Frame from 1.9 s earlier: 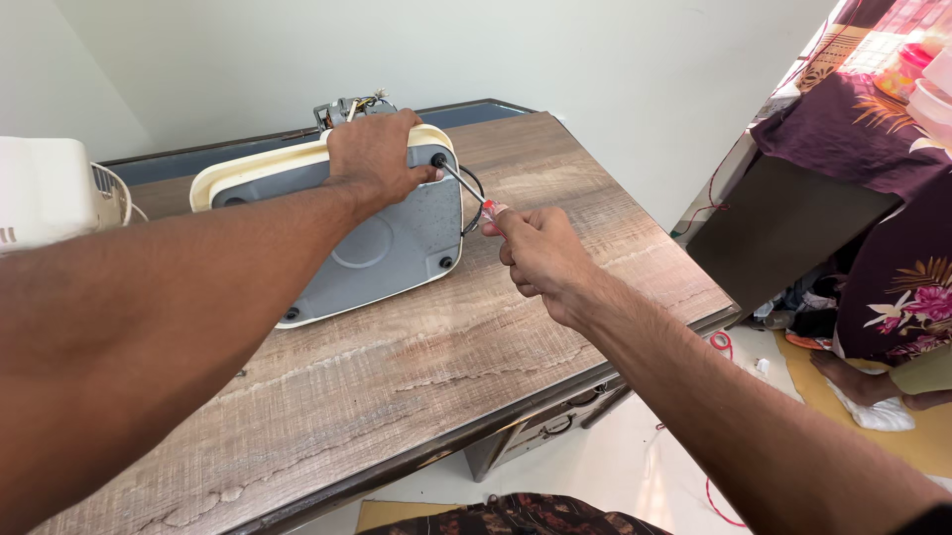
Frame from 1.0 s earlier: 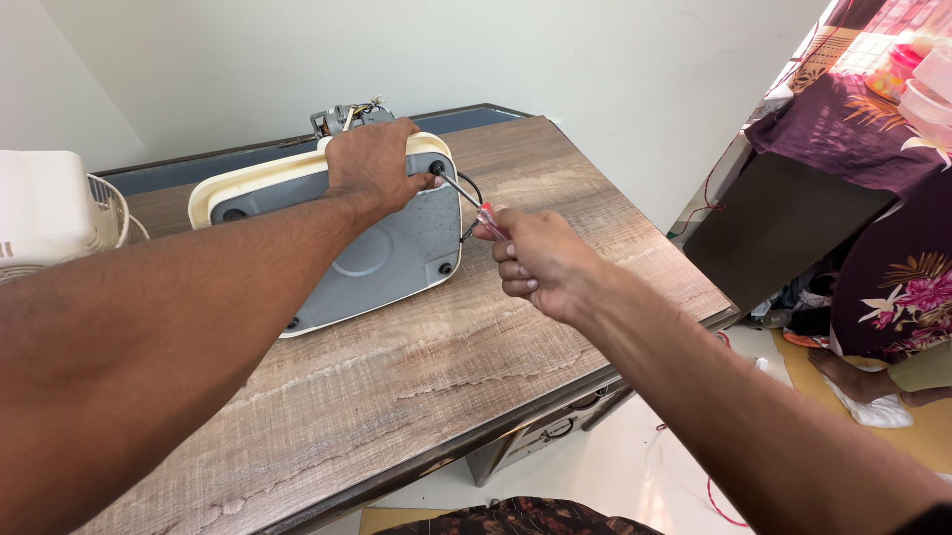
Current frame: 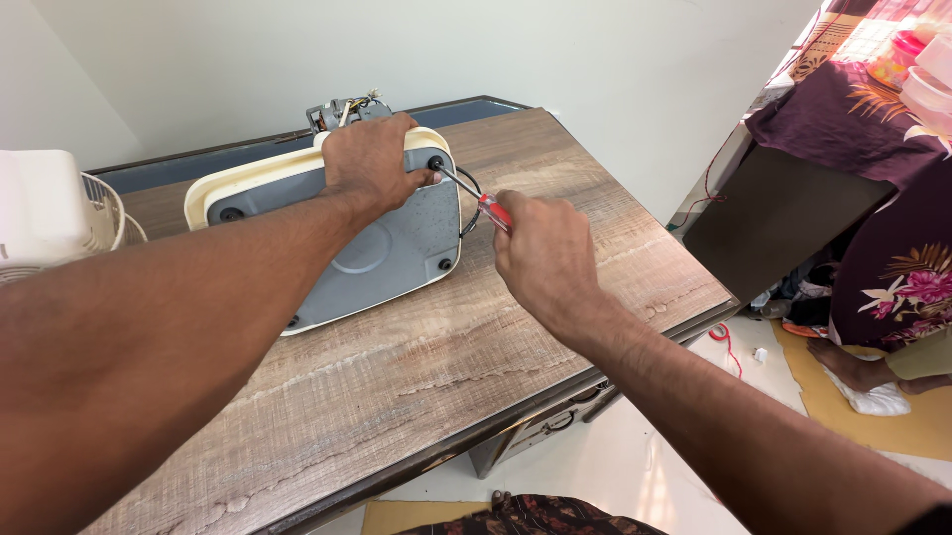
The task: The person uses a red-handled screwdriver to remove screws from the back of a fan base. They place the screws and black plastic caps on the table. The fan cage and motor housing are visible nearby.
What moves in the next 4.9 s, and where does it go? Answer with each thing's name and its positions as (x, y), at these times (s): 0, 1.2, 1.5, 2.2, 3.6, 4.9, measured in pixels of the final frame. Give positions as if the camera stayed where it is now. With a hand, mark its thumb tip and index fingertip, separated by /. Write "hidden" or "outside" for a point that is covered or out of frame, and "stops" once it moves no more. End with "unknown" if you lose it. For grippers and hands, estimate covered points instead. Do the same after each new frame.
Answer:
left hand: (445, 186)/(407, 141) (443, 182)/(406, 143) (439, 181)/(406, 142) (430, 151)/(412, 106) (463, 179)/(473, 191) (473, 198)/(496, 209)
right hand: (505, 225)/(506, 215) (508, 220)/(486, 195) (494, 211)/(507, 216) (508, 241)/(501, 203) (511, 239)/(498, 207) (525, 241)/(521, 211)

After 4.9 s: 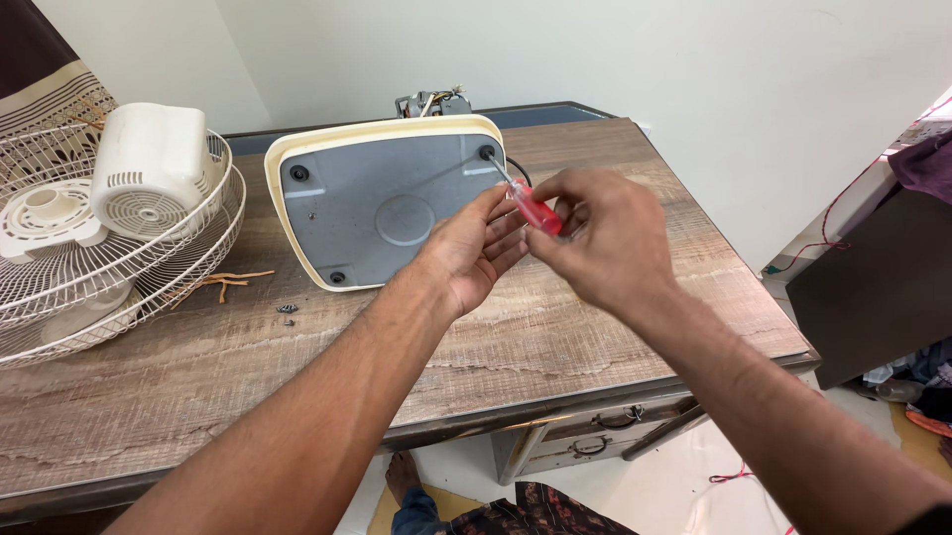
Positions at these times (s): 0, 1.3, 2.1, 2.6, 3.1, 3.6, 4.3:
red-handled screwdriver: (519, 193) (513, 196) (517, 188) (519, 189) (520, 191) (526, 196) (542, 258)
left hand: (501, 185)/(524, 200) (505, 191)/(517, 204) (511, 191)/(520, 192) (512, 184)/(521, 196) (517, 181)/(522, 190) (525, 190)/(529, 194) (538, 270)/(540, 243)
right hand: (539, 230)/(541, 202) (549, 208)/(530, 229) (531, 209)/(553, 188) (556, 199)/(518, 221) (553, 216)/(532, 200) (556, 233)/(543, 213) (549, 278)/(557, 273)

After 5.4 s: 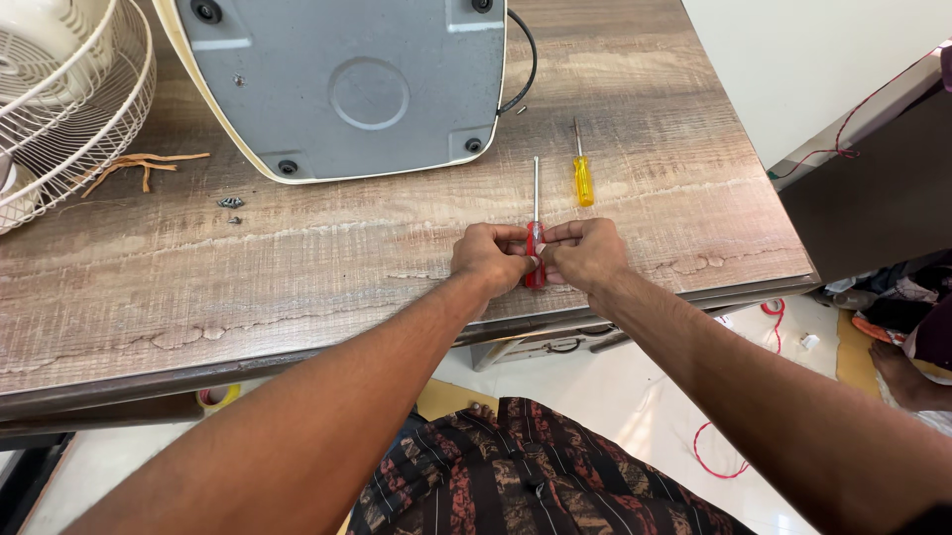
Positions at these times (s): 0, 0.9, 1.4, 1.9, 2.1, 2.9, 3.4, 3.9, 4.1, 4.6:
red-handled screwdriver: (535, 230) (541, 236) (543, 249) stops
left hand: (535, 268)/(528, 241) (536, 269)/(527, 243) (524, 163)/(511, 137) (487, 44)/outside (490, 56)/outside (484, 57)/outside (476, 65)/outside stops
right hand: (545, 254)/(546, 244) (548, 258)/(550, 251) (551, 133)/(558, 139) (509, 49)/(519, 36) (508, 50)/(511, 34) (506, 41)/(509, 36) (492, 44)/(506, 61) (497, 53)/(511, 33) (487, 38)/(517, 33) (491, 55)/(494, 17)

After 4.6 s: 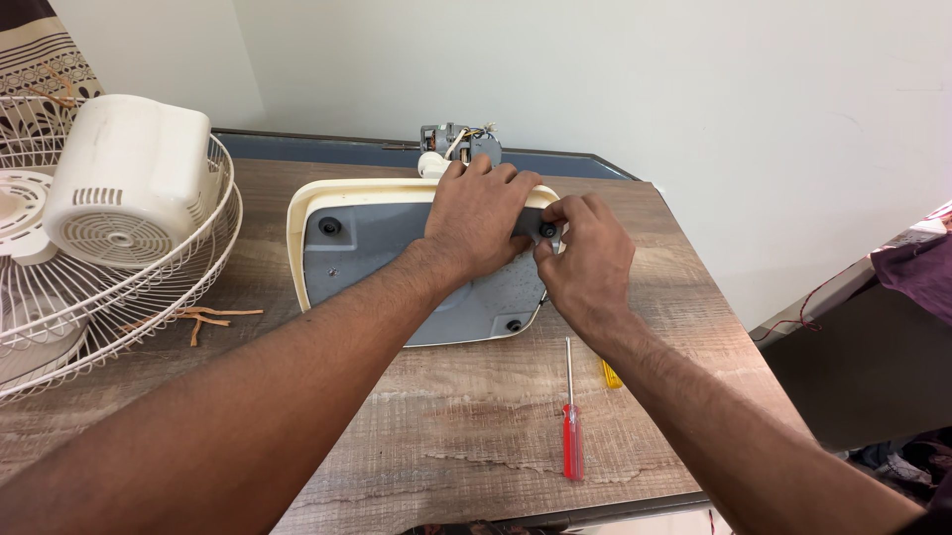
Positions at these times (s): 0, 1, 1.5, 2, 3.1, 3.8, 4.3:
black plastic cap with screw: (547, 229) (552, 230) (551, 232) (554, 229) (533, 279) (529, 343) (492, 367)
left hand: (526, 247)/(531, 184) (528, 245)/(533, 184) (528, 248)/(533, 182) (527, 246)/(535, 181) (521, 276)/(518, 270) (518, 350)/(507, 325) (479, 377)/(473, 353)
right hand: (544, 246)/(551, 220) (542, 235)/(557, 222) (546, 250)/(557, 223) (549, 234)/(561, 223) (527, 291)/(535, 268) (529, 352)/(530, 334) (500, 377)/(487, 354)

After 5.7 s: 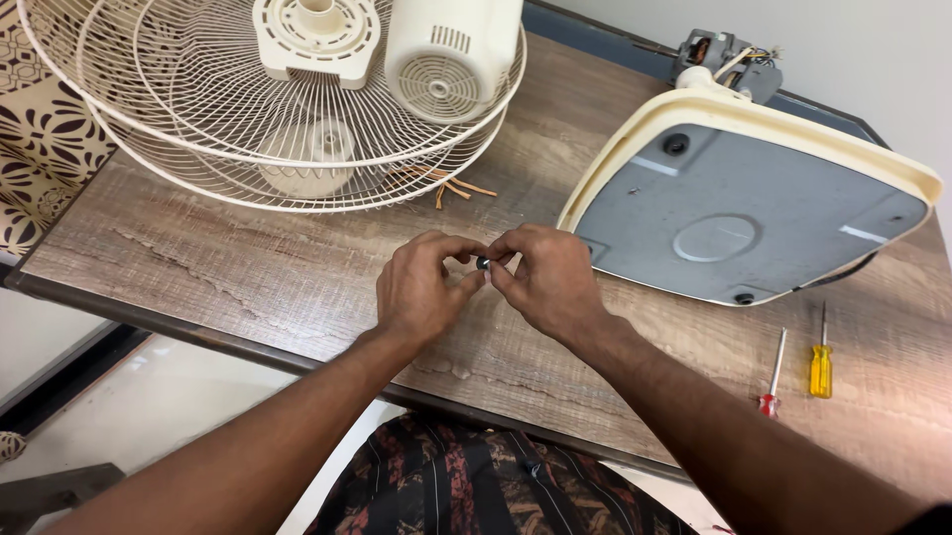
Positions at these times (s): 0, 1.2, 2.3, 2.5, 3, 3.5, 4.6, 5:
red-handled screwdriver: (772, 392) (772, 392) (753, 393) (747, 393) (759, 389) (750, 384) (740, 377) (747, 370)
left hand: (480, 281)/(479, 253) (465, 292)/(453, 252) (736, 376)/(729, 368) (729, 382)/(724, 368) (753, 375)/(745, 375) (736, 362)/(731, 362) (732, 354)/(724, 357) (728, 341)/(722, 340)
right hand: (496, 270)/(495, 257) (548, 292)/(541, 279) (762, 392)/(761, 399) (746, 406)/(742, 405) (758, 407)/(747, 392) (746, 406)/(722, 410) (733, 396)/(711, 399) (757, 395)/(720, 401)

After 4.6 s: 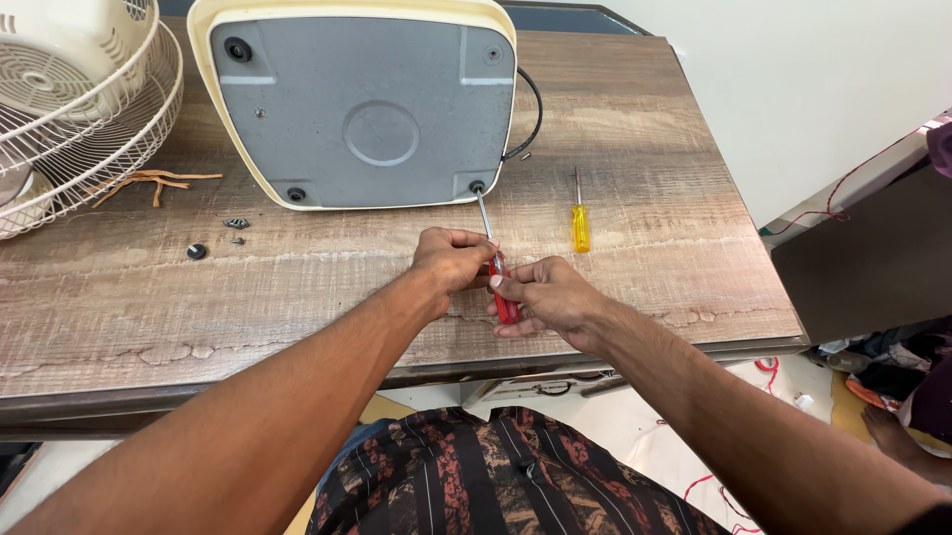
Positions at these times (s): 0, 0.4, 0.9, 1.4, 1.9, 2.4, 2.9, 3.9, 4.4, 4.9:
red-handled screwdriver: (497, 263) (494, 253) (499, 248) (496, 254) (496, 253) (504, 253) (506, 250) (497, 247) (501, 246) (507, 240)
right hand: (496, 282)/(492, 294) (503, 271)/(481, 290) (505, 289)/(525, 291) (503, 257)/(503, 275) (515, 280)/(496, 292) (513, 298)/(530, 275) (547, 247)/(516, 286) (503, 289)/(511, 250) (540, 260)/(492, 294) (517, 289)/(531, 267)

